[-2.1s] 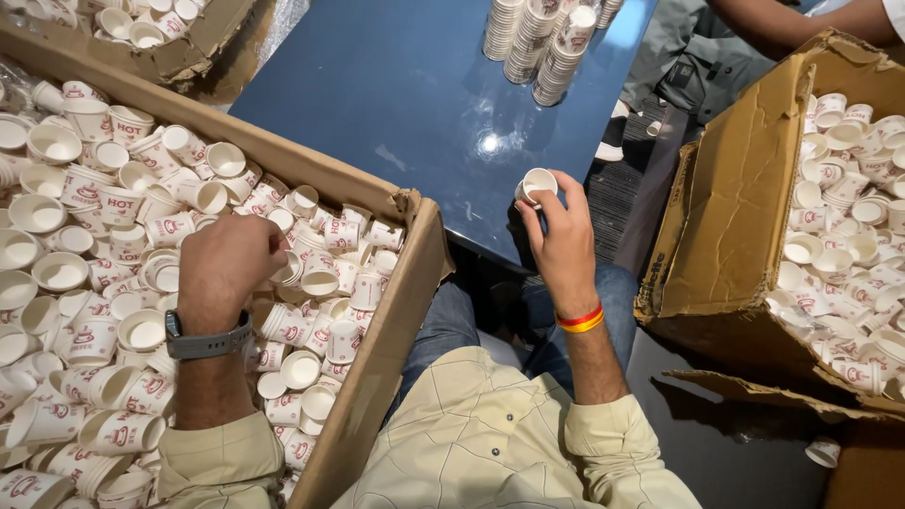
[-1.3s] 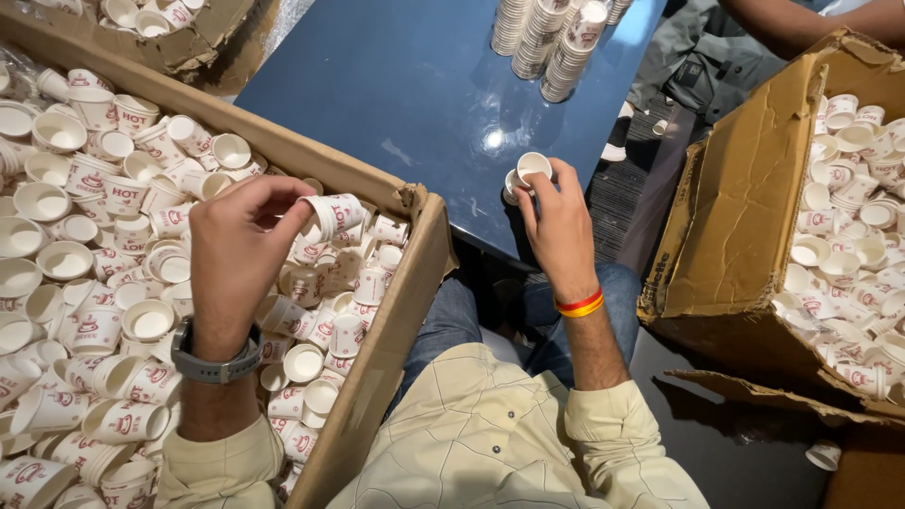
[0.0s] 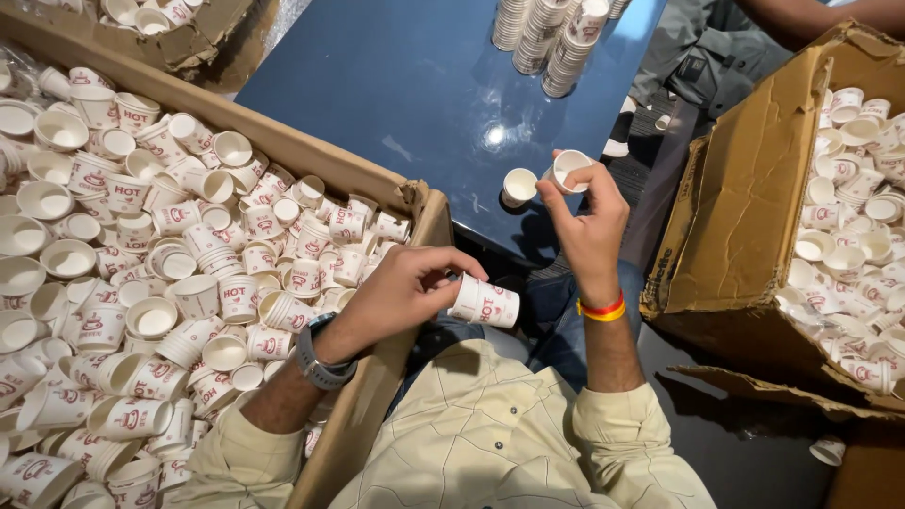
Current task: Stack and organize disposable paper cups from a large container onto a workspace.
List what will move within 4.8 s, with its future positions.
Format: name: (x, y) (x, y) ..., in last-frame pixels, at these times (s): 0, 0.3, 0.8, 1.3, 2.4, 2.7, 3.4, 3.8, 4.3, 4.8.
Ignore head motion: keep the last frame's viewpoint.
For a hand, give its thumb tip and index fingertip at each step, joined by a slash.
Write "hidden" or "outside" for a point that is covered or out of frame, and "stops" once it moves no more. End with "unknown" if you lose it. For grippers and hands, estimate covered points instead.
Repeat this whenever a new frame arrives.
small bunch of nested paper cups: (485, 301) (485, 302) (482, 299) (473, 288) (471, 277) (467, 276) (524, 175) (520, 189) stops
white paper cup: (570, 171) (526, 173) (525, 200) (520, 202) hidden hidden hidden hidden hidden hidden
white paper cup: hidden hidden hidden (484, 295) (517, 185) (517, 185) hidden hidden hidden hidden
small bunch of nested paper cups: hidden hidden hidden hidden hidden hidden hidden hidden (285, 192) (430, 250)
left hand: (462, 285)/(479, 276) (462, 286)/(479, 277) (458, 280)/(476, 271) (449, 267)/(464, 248) (456, 265)/(454, 255) (456, 264)/(454, 252) (318, 225)/(301, 205) (319, 242)/(308, 242) (297, 202)/(277, 193) (429, 275)/(442, 225)
right hand: (543, 180)/(566, 179) (505, 185)/(525, 179) (501, 217)/(523, 205) (472, 332)/(465, 265) (497, 220)/(537, 179) (470, 310)/(475, 254) (506, 194)/(532, 179) (499, 207)/(525, 195) (536, 226)/(558, 214) (453, 280)/(461, 242)

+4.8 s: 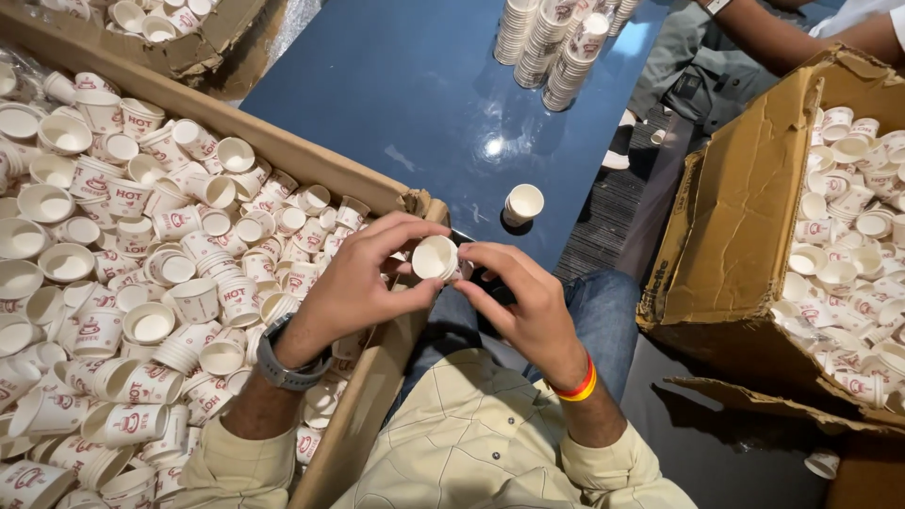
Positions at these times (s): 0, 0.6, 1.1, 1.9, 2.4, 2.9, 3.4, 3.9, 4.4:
small bunch of nested paper cups: (437, 259) (462, 249) (491, 260) (487, 265) (484, 261) (484, 262) (501, 234) (532, 187) (532, 198)
white paper cup: hidden (555, 209) (545, 187) (525, 201) hidden hidden hidden hidden hidden
white paper cup: hidden hidden hidden hidden (546, 184) (527, 200) (528, 201) hidden hidden
left hand: (436, 283)/(449, 234) (450, 278)/(455, 226) (474, 283)/(475, 231) (476, 288)/(471, 240) (472, 287)/(471, 243) (474, 286)/(473, 243) (438, 259)/(421, 193) (291, 238)/(269, 204) (265, 212)/(251, 186)
right hand: (459, 289)/(467, 251) (539, 224)/(559, 191) (524, 203)/(540, 194) (482, 292)/(476, 244) (530, 202)/(550, 194) (513, 227)/(542, 189) (496, 259)/(508, 230) (514, 203)/(532, 196) (532, 219)/(561, 196)

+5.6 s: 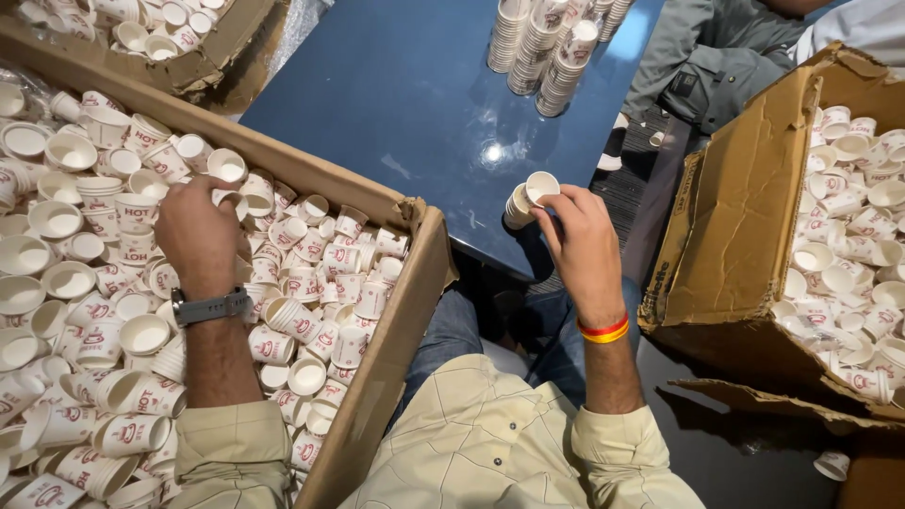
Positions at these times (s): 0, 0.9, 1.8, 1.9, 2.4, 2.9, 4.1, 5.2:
white paper cup: (226, 201) (432, 320) (545, 200) (544, 198) (544, 198) (544, 198) (544, 198) hidden
small bunch of nested paper cups: hidden hidden (182, 187) (177, 192) (429, 268) (444, 279) (430, 236) (534, 192)
left hand: (232, 206)/(220, 189) (432, 314)/(429, 295) (217, 219)/(198, 198) (199, 206)/(177, 184) (426, 289)/(430, 236) (470, 298)/(477, 252) (430, 239)/(436, 233) (559, 219)/(538, 174)
right hand: (535, 212)/(545, 197) (444, 346)/(436, 330) (541, 225)/(558, 192) (544, 228)/(566, 195) (462, 298)/(476, 244) (501, 283)/(499, 268) (505, 273)/(513, 252) (511, 227)/(526, 194)

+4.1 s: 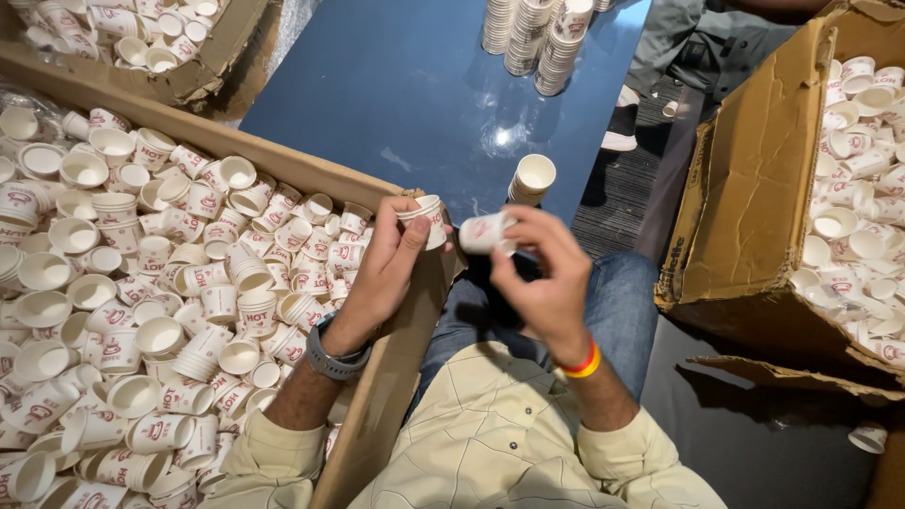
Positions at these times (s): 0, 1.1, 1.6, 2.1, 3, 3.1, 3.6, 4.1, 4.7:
small bunch of nested paper cups: (423, 221) (527, 170) (531, 189) (529, 179) stops
left hand: (419, 221)/(426, 215) (551, 194)/(528, 150) (554, 218)/(548, 156) (593, 270)/(572, 192) (540, 470)/(564, 409) (544, 435)/(563, 383) (512, 449)/(551, 332) (508, 406)/(530, 362) (239, 192)/(191, 165)
right hand: (496, 251)/(503, 229) (506, 207)/(519, 173) (506, 209)/(511, 186) (505, 312)/(567, 255) (563, 453)/(525, 426) (562, 424)/(513, 402) (576, 394)/(552, 393) (523, 431)/(521, 412) (630, 352)/(644, 377)

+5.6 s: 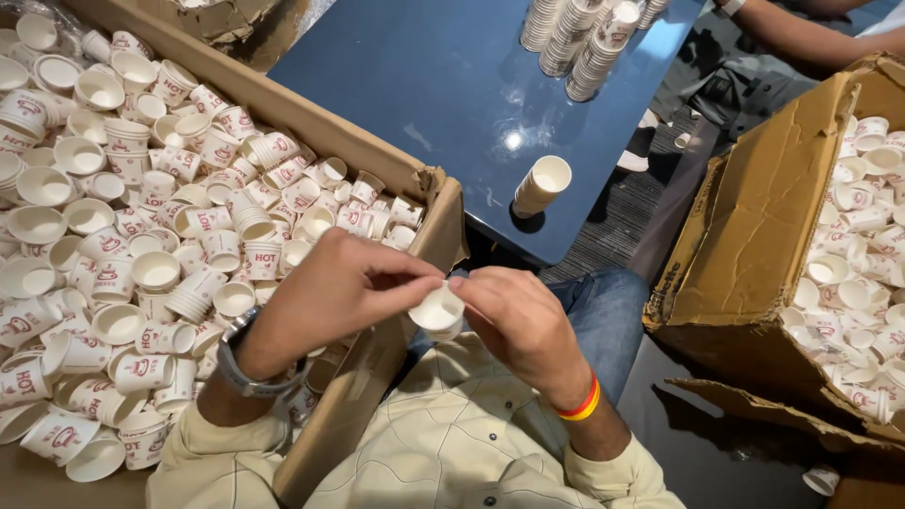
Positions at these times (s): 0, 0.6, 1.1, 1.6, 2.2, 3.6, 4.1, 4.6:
white paper cup: (437, 310) (453, 290) hidden hidden hidden hidden hidden hidden
small bunch of nested paper cups: hidden hidden hidden (248, 138) (484, 261) (501, 243) stops
white paper cup: hidden hidden hidden hidden hidden hidden (613, 179) (561, 165)
left hand: (426, 285)/(432, 271) (265, 155)/(256, 139) (275, 187)/(247, 150) (279, 178)/(269, 137) (474, 283)/(484, 237) (491, 261)/(496, 222) stops
right hand: (472, 308)/(454, 281) (372, 392)/(379, 361) (456, 279)/(468, 255) (448, 305)/(454, 277) (482, 298)/(506, 241) (494, 290)/(503, 222) (585, 202)/(614, 142) (546, 179)/(566, 159)

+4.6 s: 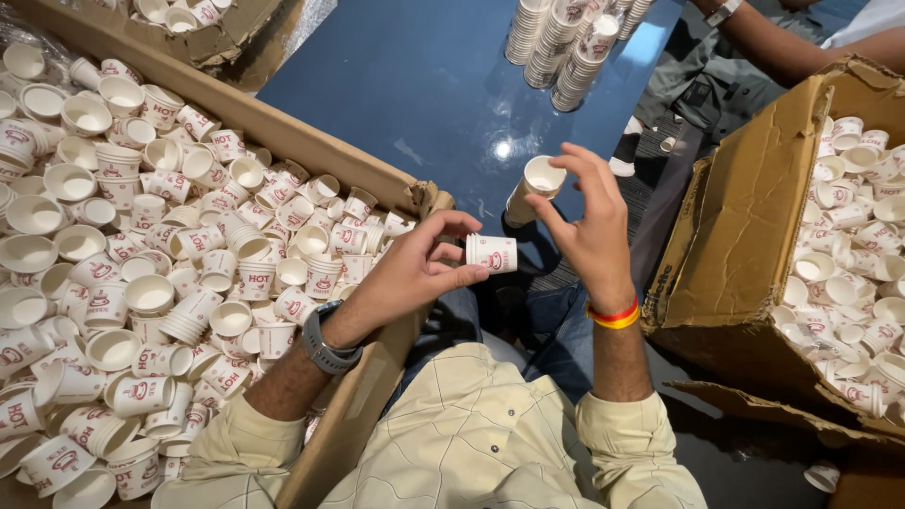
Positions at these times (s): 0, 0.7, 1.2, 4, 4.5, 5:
white paper cup: hidden (523, 249) (570, 162) hidden hidden hidden
left hand: (480, 273)/(479, 228) (476, 269)/(477, 232) (480, 277)/(479, 242) outside unknown
right hand: (530, 190)/(549, 171) (527, 275)/(524, 226) (556, 180)/(581, 157) (472, 325)/(480, 311) (457, 322)/(462, 306) (486, 319)/(489, 305)

